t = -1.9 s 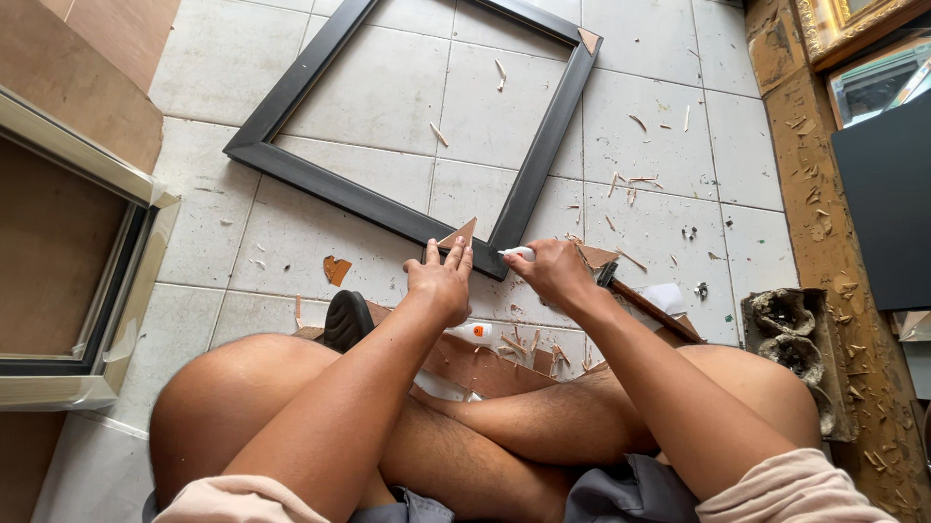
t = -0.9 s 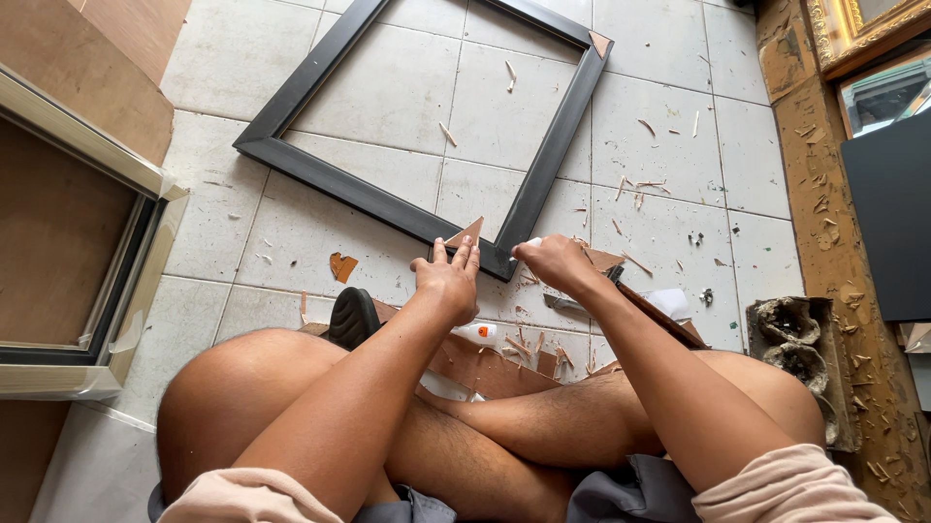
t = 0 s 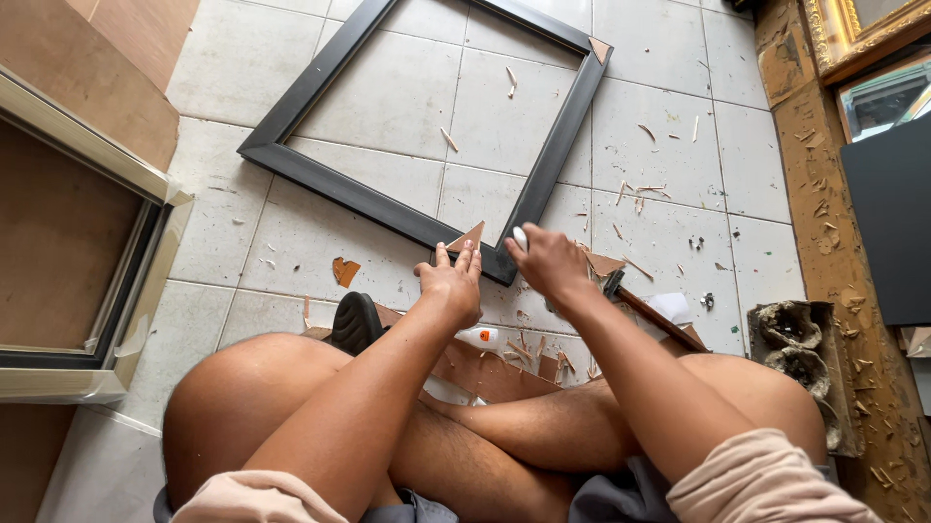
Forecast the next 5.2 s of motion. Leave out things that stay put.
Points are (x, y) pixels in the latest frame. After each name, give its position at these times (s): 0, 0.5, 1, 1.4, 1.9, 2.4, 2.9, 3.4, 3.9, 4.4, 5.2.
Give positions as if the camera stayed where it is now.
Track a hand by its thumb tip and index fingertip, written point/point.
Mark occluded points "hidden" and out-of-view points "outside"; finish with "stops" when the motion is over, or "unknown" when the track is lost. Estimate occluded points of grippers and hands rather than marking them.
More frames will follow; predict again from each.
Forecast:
small white glue bottle with orange label: (521, 238) (538, 232) (531, 232) (535, 234) (532, 240) (540, 230) (530, 236) (511, 245) (520, 237) (507, 245) (507, 249)
brown triangular board piece: (470, 237) (469, 237) (469, 235) (471, 234) (469, 235) (470, 236) (470, 235) (451, 226) stops
left hand: (480, 311)/(475, 256) (480, 310)/(475, 257) (479, 308)/(474, 254) (474, 306)/(475, 256) (470, 303)/(476, 255) (474, 304)/(477, 256) (470, 299)/(476, 254) (454, 263)/(456, 245) (470, 266)/(457, 245) stops
right hand: (507, 240)/(521, 256) (523, 224)/(538, 251) (514, 227)/(533, 251) (519, 227)/(535, 254) (518, 235)/(539, 261) (528, 219)/(540, 250) (514, 233)/(537, 258) (497, 241)/(518, 266) (508, 225)/(519, 258) (491, 240)/(513, 265) (493, 247)/(511, 271)

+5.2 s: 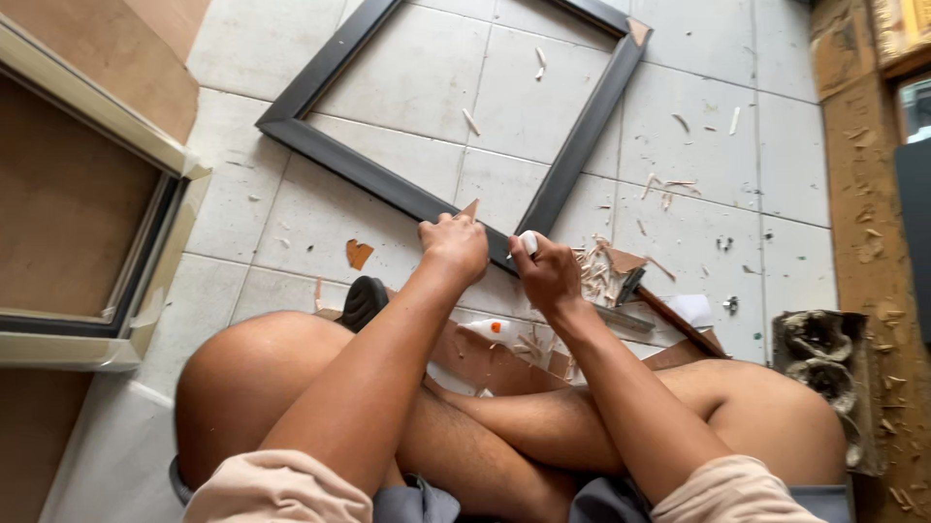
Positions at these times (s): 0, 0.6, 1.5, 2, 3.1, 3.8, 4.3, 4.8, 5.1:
small white glue bottle with orange label: (527, 243) (524, 242) (533, 230) (517, 237) (538, 236) (622, 228) (694, 166) stops
small white glue bottle with orange label: (492, 328) (492, 328) (492, 328) (492, 328) (492, 328) (492, 328) (503, 321) (534, 248) (529, 248)
left hand: (486, 256)/(472, 234) (488, 258)/(472, 237) (488, 255)/(473, 239) (485, 255)/(471, 236) (485, 250)/(471, 243) (468, 240)/(468, 224) (455, 233)/(468, 219) (450, 231)/(468, 219) (461, 228)/(471, 221)
right hand: (512, 239)/(530, 265) (511, 235)/(529, 264) (513, 223)/(535, 253) (506, 233)/(525, 261) (519, 230)/(537, 262) (629, 212)/(607, 241) (510, 333)/(517, 316) (530, 239)/(535, 260) (526, 248)/(540, 265)

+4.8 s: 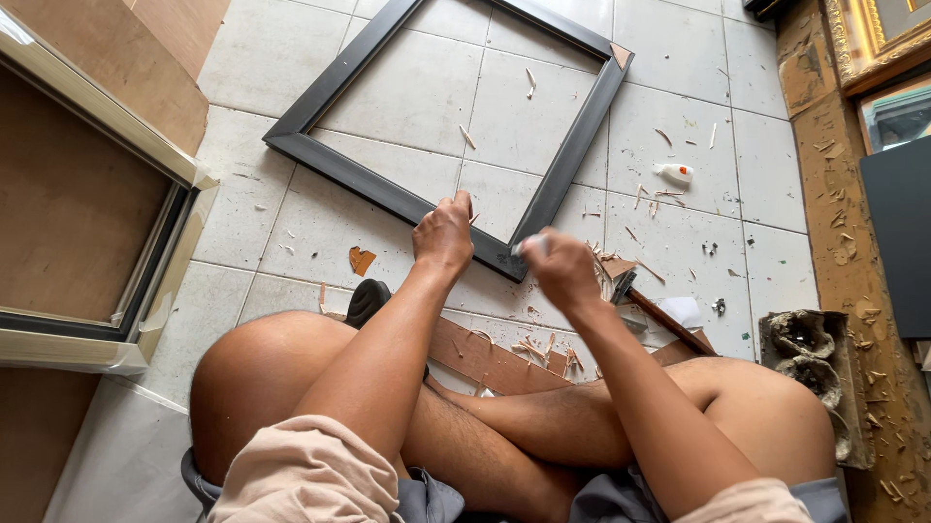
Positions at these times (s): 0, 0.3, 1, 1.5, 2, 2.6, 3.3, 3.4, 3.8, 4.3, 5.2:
small white glue bottle with orange label: (529, 245) (524, 248) (523, 234) (524, 242) (538, 234) (524, 338) stops
brown triangular board piece: (471, 216) (475, 215) (478, 214) (474, 218) (478, 220) (520, 246) (522, 258) (523, 257) (523, 260) (521, 264) (527, 269)
left hand: (449, 232)/(466, 221) (459, 230)/(468, 223) (472, 229)/(472, 217) (471, 230)/(466, 218) (475, 228)/(475, 226) (508, 244)/(507, 234) (493, 228)/(480, 220) (494, 231)/(481, 223) (485, 295)/(510, 246) (491, 314)/(509, 263) (506, 295)/(500, 244)
right hand: (525, 239)/(531, 259) (521, 248)/(535, 265) (520, 233)/(525, 253) (517, 240)/(526, 243) (533, 241)/(543, 250) (535, 283)/(564, 260) (518, 278)/(544, 237) (518, 278)/(545, 235) (518, 295)/(528, 251) (524, 306)/(524, 260) (573, 284)/(552, 242)

